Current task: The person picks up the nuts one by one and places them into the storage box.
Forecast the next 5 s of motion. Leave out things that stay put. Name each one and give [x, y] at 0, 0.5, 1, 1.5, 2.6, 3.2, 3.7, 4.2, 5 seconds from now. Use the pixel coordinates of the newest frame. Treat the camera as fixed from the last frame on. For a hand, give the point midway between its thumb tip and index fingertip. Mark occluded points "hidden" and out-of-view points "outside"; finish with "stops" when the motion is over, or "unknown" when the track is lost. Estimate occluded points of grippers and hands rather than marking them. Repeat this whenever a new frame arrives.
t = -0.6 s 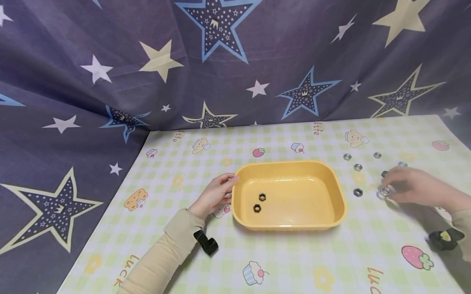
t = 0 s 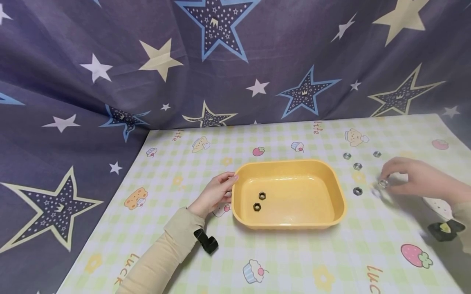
silver hex nut: [383, 184] [379, 177] [365, 169] [348, 165] [293, 170] [274, 184] [270, 195] [268, 200] [272, 205]
right hand: [376, 186] [372, 180] [359, 171] [342, 167] [287, 169] [269, 183] [265, 195] [265, 200] [268, 204]

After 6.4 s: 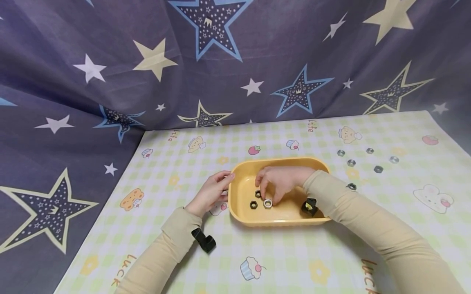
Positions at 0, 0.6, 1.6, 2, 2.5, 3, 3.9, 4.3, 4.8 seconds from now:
right hand: [264, 202] [259, 193] [268, 171] [284, 164] [304, 163] [321, 165] [343, 180] [343, 185] [343, 188]

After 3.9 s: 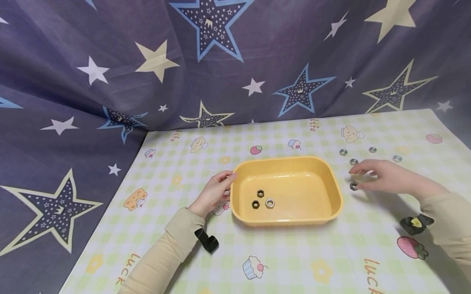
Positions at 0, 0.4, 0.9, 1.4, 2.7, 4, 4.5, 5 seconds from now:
black hex nut: [354, 186] [354, 186] [354, 186] [354, 186] [354, 186] [355, 179] [353, 173] [349, 166]
right hand: [345, 179] [345, 184] [345, 187] [345, 189] [346, 188] [346, 181] [346, 175] [343, 168]

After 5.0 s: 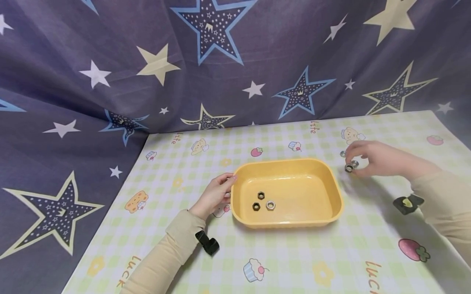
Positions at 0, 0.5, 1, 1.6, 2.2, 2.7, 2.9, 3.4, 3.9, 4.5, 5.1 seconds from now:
black hex nut: [349, 168] [341, 164] [333, 163] [310, 160] [286, 169] [273, 182] [271, 186] [275, 191] stops
right hand: [344, 170] [335, 165] [328, 165] [304, 160] [281, 170] [268, 182] [267, 186] [269, 190] [270, 190] stops

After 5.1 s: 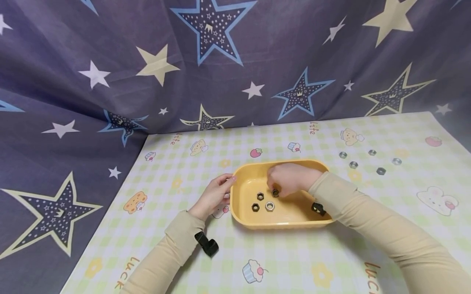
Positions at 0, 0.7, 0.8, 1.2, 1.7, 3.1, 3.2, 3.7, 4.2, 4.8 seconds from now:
right hand: [272, 192] [272, 193] [272, 192] [270, 193] [270, 192] [276, 176] [280, 175] [299, 170] [319, 169] [352, 164]

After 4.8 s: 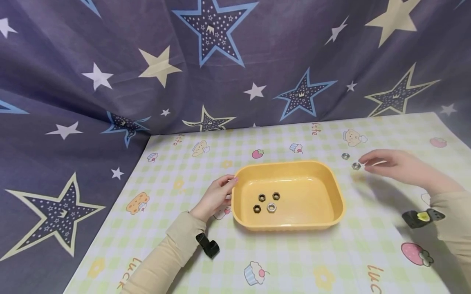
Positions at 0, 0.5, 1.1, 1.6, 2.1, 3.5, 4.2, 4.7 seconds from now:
right hand: [355, 165] [370, 163] [378, 169] [378, 172] [378, 173] [377, 175] [381, 171] [379, 167]

